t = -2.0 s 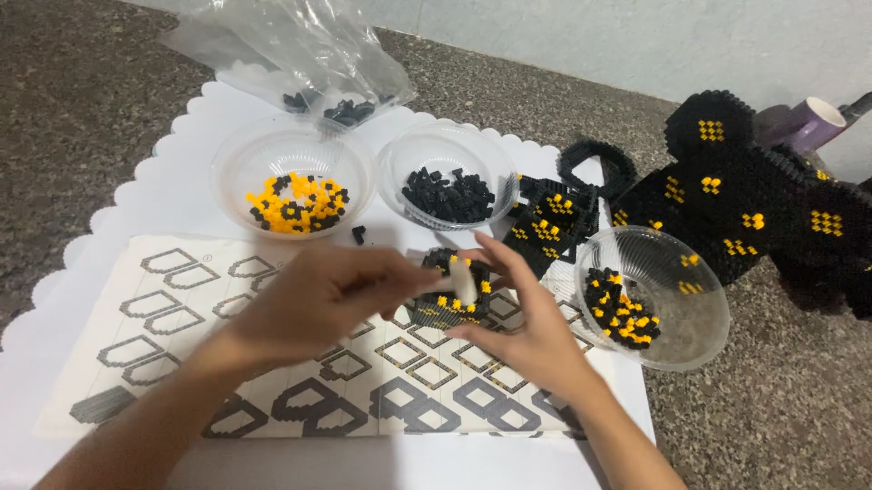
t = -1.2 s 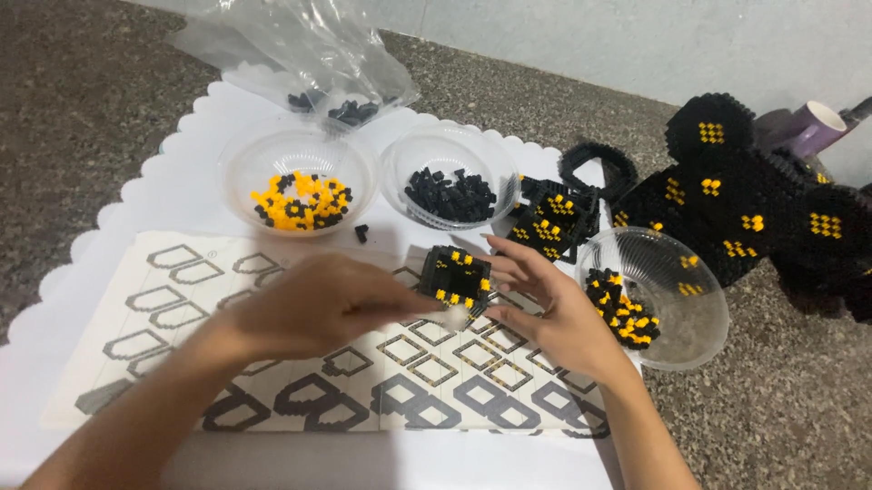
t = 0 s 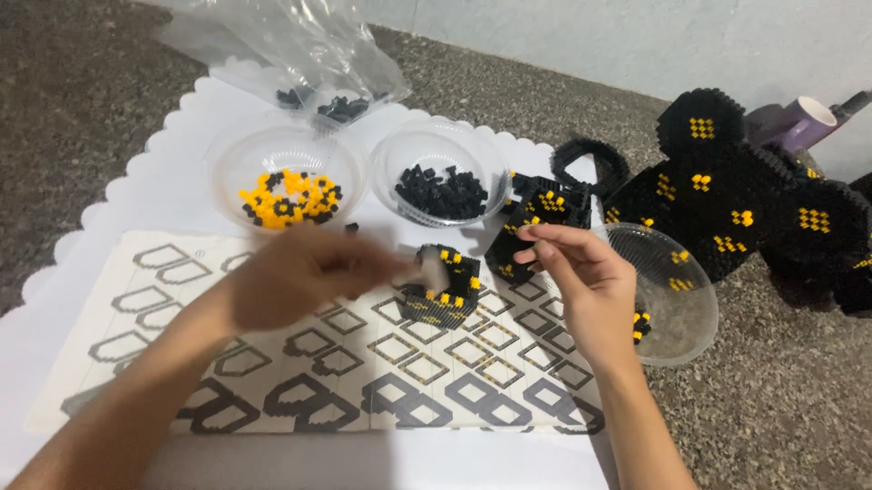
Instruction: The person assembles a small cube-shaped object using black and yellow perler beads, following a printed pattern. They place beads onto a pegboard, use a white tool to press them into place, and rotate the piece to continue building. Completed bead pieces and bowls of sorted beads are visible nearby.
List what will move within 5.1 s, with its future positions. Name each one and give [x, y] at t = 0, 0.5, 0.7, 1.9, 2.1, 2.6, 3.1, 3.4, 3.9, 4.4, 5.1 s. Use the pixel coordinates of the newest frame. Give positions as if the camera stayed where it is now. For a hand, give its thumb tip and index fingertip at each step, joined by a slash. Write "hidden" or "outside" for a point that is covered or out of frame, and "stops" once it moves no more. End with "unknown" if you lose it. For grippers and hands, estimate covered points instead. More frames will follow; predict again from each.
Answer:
small white plastic mallet: [420, 268] [422, 259] [426, 267] [420, 269] [388, 221] [398, 238] [372, 264] stops
left hand: [388, 274]/[415, 280] [381, 265]/[418, 252] [395, 273]/[432, 266] [387, 272]/[417, 271] [362, 226]/[382, 212] [395, 281]/[404, 248] [420, 287]/[430, 281] [429, 297]/[443, 285] [417, 297]/[441, 280] [412, 297]/[442, 292] [306, 199]/[311, 196]
right hand: [541, 245]/[533, 233] [546, 245]/[536, 234] [538, 249]/[529, 236] [522, 259]/[509, 244] [500, 273]/[499, 236] [494, 276]/[481, 244] [509, 265]/[491, 241] [518, 261]/[501, 239] [508, 276]/[489, 250] stops

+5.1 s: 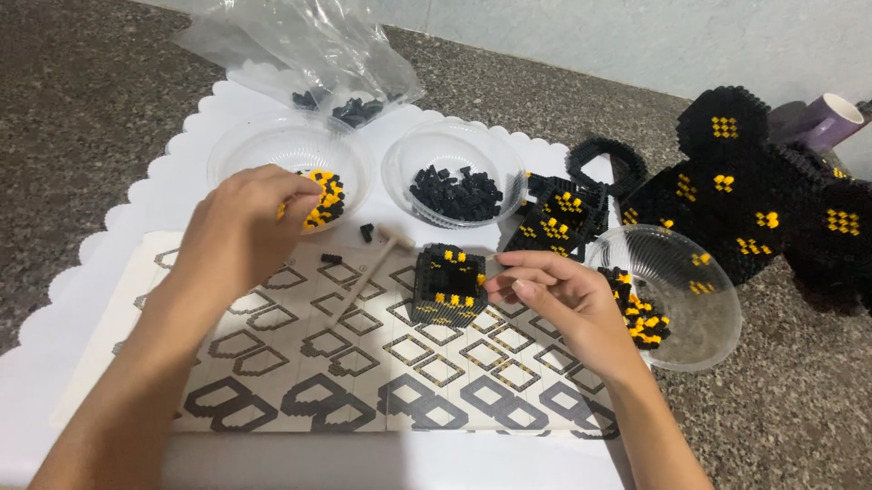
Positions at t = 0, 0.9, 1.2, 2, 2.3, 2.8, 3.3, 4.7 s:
small straight black brick: [331, 259] hidden hidden [326, 285] [320, 278] [351, 304] [389, 336] hidden
left hand: [313, 201]/[318, 198] [355, 259]/[376, 230] [347, 268]/[359, 257] [330, 319]/[325, 280] [307, 293]/[320, 275] [422, 182]/[441, 187] [457, 173]/[463, 174] [437, 272]/[452, 248]
right hand: [516, 287]/[496, 257] [511, 292]/[493, 260] [513, 293]/[495, 258] [517, 294]/[497, 261] [517, 295]/[497, 261] [519, 296]/[500, 267] [517, 293]/[498, 266] [463, 321]/[464, 269]

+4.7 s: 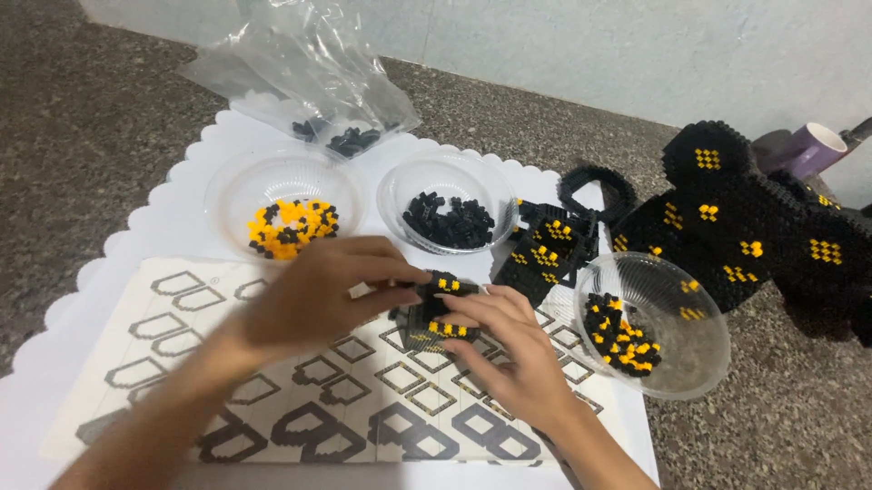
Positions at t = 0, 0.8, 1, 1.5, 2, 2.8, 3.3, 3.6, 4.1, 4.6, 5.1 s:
small white plastic mallet: [374, 282] [374, 282] [374, 282] [374, 282] [374, 282] [374, 282] [381, 271] [384, 267] [441, 267] [442, 309] [445, 278]
hollow black and yellow bead cube: [439, 310] [466, 294] [464, 295] [462, 294] [461, 292] [458, 300] [457, 305] [467, 308] [470, 308] [467, 308] [461, 304]
left hand: [416, 302]/[431, 279] [440, 326]/[442, 313] [440, 327]/[443, 314] [439, 327]/[442, 315] [438, 323]/[438, 317] [422, 322]/[444, 321] [422, 315]/[435, 280] [375, 307]/[363, 287] [399, 278]/[421, 277] [408, 309]/[420, 311] [392, 286]/[414, 280]
right hand: [444, 349]/[445, 298] [467, 340]/[480, 294] [464, 342]/[479, 294] [462, 344]/[474, 295] [460, 341]/[473, 296] [460, 343]/[475, 292] [466, 344]/[480, 271] [464, 344]/[474, 276] [472, 337]/[478, 273] [469, 341]/[484, 267] [533, 276]/[518, 258]

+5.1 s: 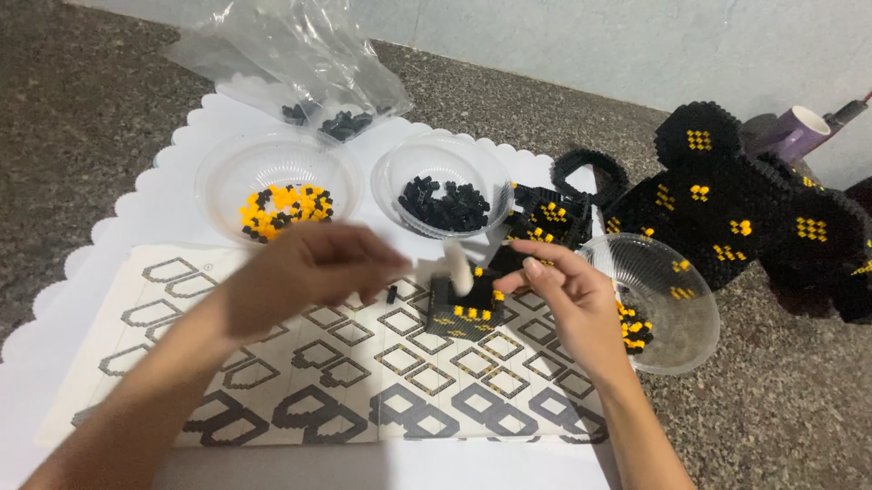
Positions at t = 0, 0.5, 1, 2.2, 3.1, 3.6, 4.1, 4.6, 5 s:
small white plastic mallet: [439, 268] [408, 258] [415, 277] [432, 257] [384, 281] [386, 280] [390, 254] [400, 254] [400, 254]
hollow black and yellow bead cube: [462, 304] [462, 304] [462, 304] [446, 297] [434, 293] [429, 293] [439, 306] [441, 312] [434, 309]
left hand: [384, 278]/[406, 272] [360, 274]/[371, 263] [371, 270]/[383, 277] [396, 258]/[423, 273] [348, 275]/[361, 290] [344, 278]/[344, 305] [360, 264]/[370, 258] [385, 301]/[403, 288] [390, 299]/[400, 290]
right hand: [528, 265]/[511, 247] [521, 270]/[500, 252] [509, 281]/[495, 264] [474, 337]/[465, 256] [468, 319]/[454, 269] [475, 302]/[453, 271] [470, 347]/[463, 282] [456, 361]/[457, 274] [455, 363]/[455, 281]

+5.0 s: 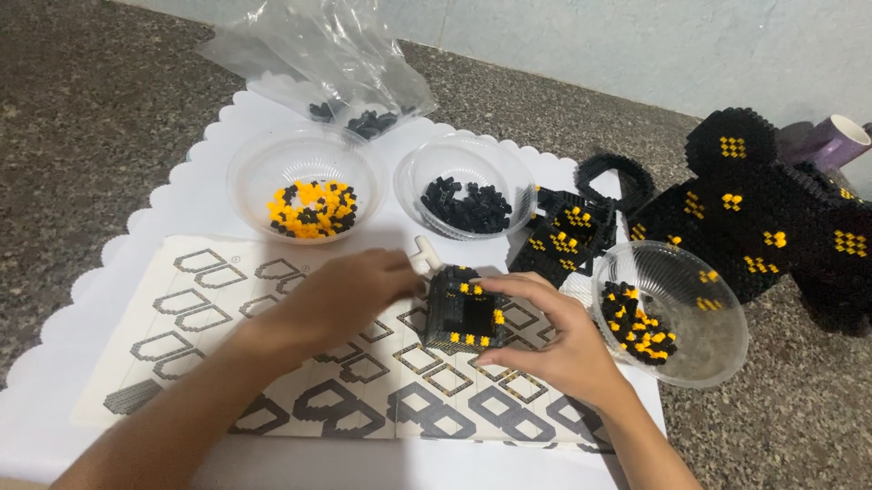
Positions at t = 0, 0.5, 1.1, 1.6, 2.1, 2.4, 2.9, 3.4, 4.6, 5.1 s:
small black brick: [416, 291] [429, 277] hidden hidden hidden hidden hidden hidden hidden hidden
left hand: [412, 298]/[421, 290] [421, 278]/[435, 267] [437, 331]/[437, 317] [456, 341]/[441, 335] [463, 337]/[444, 347] [463, 340]/[442, 349] [460, 337]/[446, 348] [444, 284]/[450, 270] [467, 337]/[448, 349] [452, 342]/[463, 350]
right hand: [477, 365]/[479, 283] [472, 366]/[471, 285] [499, 325]/[495, 262] [447, 358]/[468, 270] [464, 349]/[470, 270] [462, 348]/[470, 270] [462, 349]/[469, 270] [471, 353]/[464, 283] [483, 351]/[468, 271] [478, 351]/[468, 270]

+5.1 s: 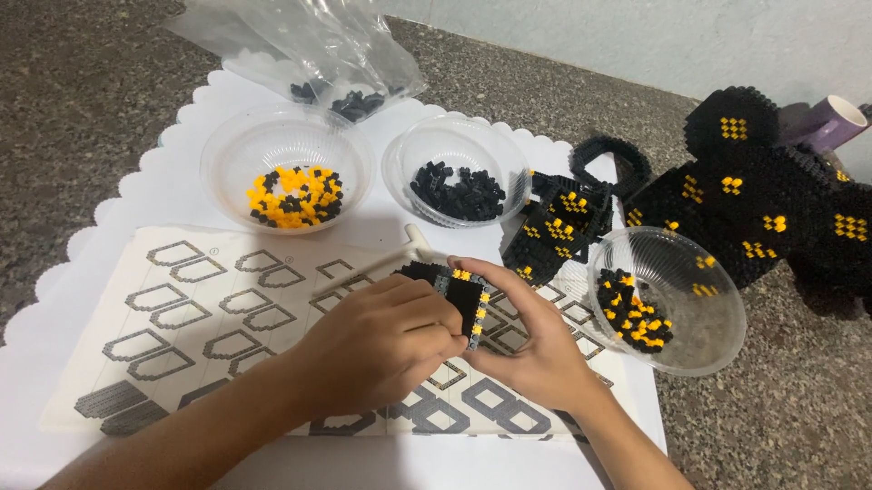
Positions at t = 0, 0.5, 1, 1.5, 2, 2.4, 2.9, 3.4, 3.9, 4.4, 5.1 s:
small white plastic mallet: [377, 264] [377, 264] [377, 264] [397, 254] [427, 244] [479, 302] [470, 277] [456, 296] [470, 279] [491, 311] [489, 302]
left hand: [442, 340]/[454, 349] [443, 335]/[444, 352] [466, 339]/[453, 336] [377, 279]/[377, 245] [401, 257]/[410, 257] [437, 298]/[466, 294] [422, 290]/[449, 265] [408, 301]/[443, 293] [416, 293]/[446, 272] [418, 309]/[466, 305] [417, 316]/[465, 298]
right hand: [470, 348]/[459, 264] [468, 344]/[461, 258] [464, 339]/[461, 254] [470, 333]/[489, 242] [477, 327]/[478, 304] [469, 339]/[481, 265] [467, 342]/[478, 265] [466, 338]/[481, 248] [465, 343]/[480, 245] [507, 285]/[486, 255] [495, 334]/[480, 254]

